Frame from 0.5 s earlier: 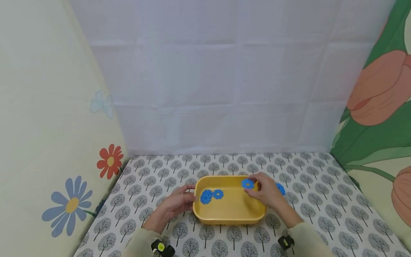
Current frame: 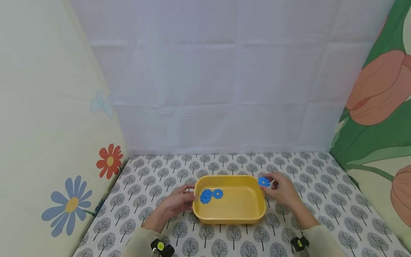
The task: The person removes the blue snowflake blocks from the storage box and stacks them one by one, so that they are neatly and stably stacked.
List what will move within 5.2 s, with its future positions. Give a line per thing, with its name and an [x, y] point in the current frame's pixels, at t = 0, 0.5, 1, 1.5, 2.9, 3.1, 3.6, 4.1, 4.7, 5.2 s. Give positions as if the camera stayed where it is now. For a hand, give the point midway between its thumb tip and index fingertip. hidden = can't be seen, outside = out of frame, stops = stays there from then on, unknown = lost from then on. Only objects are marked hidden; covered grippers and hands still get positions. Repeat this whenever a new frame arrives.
blue snowflake block: [264, 181] [276, 180] [280, 183] [279, 185] stops
right hand: [248, 181] [260, 179] [264, 181] [263, 184] [259, 180] [251, 176] [232, 176] [214, 180] [198, 186] [191, 194]

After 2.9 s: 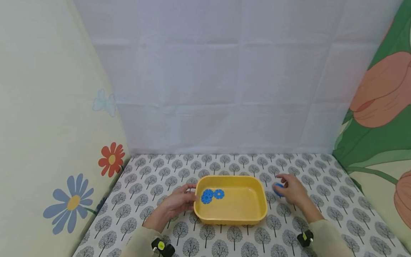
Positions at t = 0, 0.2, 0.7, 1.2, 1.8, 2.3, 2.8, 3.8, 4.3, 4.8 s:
blue snowflake block: [206, 198] [206, 198] [206, 198] [206, 198] [206, 198] [206, 198] [206, 198] [207, 198] [208, 195] [213, 191]
right hand: [260, 180] [253, 176] [233, 176] [215, 180] [199, 186] [192, 193] [191, 197] [192, 198] [193, 194] [197, 191]

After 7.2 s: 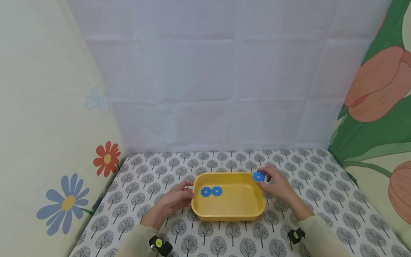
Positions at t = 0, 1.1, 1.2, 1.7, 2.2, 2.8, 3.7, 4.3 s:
blue snowflake block: [259, 176] [277, 178] [277, 179] [278, 181] [278, 182] stops
right hand: [243, 175] [261, 176] [261, 177] [262, 179] [262, 181] [261, 182] [237, 172] [214, 177]

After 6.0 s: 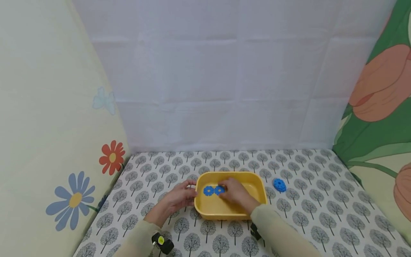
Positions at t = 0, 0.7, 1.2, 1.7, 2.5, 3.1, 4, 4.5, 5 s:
blue snowflake block: [219, 190] [220, 191] [223, 186] [241, 181] [266, 178] [278, 177] [281, 182] stops
right hand: [205, 189] [205, 191] [209, 187] [226, 180] [251, 178] [263, 176] [265, 182] stops

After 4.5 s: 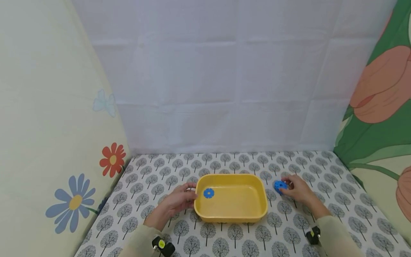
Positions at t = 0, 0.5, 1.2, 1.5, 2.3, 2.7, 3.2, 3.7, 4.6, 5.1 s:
right hand: [266, 184] [265, 185] [253, 170] [234, 171] [208, 178] [200, 184] [195, 189] [195, 193] stops

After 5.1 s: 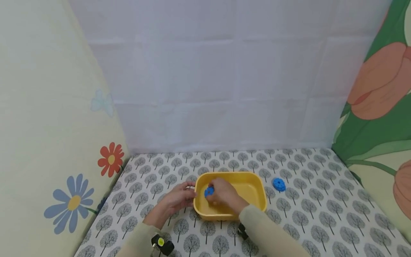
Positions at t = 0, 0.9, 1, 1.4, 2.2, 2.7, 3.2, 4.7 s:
blue snowflake block: [209, 191] [232, 181] [235, 179] [247, 176] [268, 173] [277, 174] [281, 178] [280, 182]
right hand: [196, 193] [217, 180] [220, 178] [232, 176] [253, 172] [261, 174] [265, 177] [265, 182]

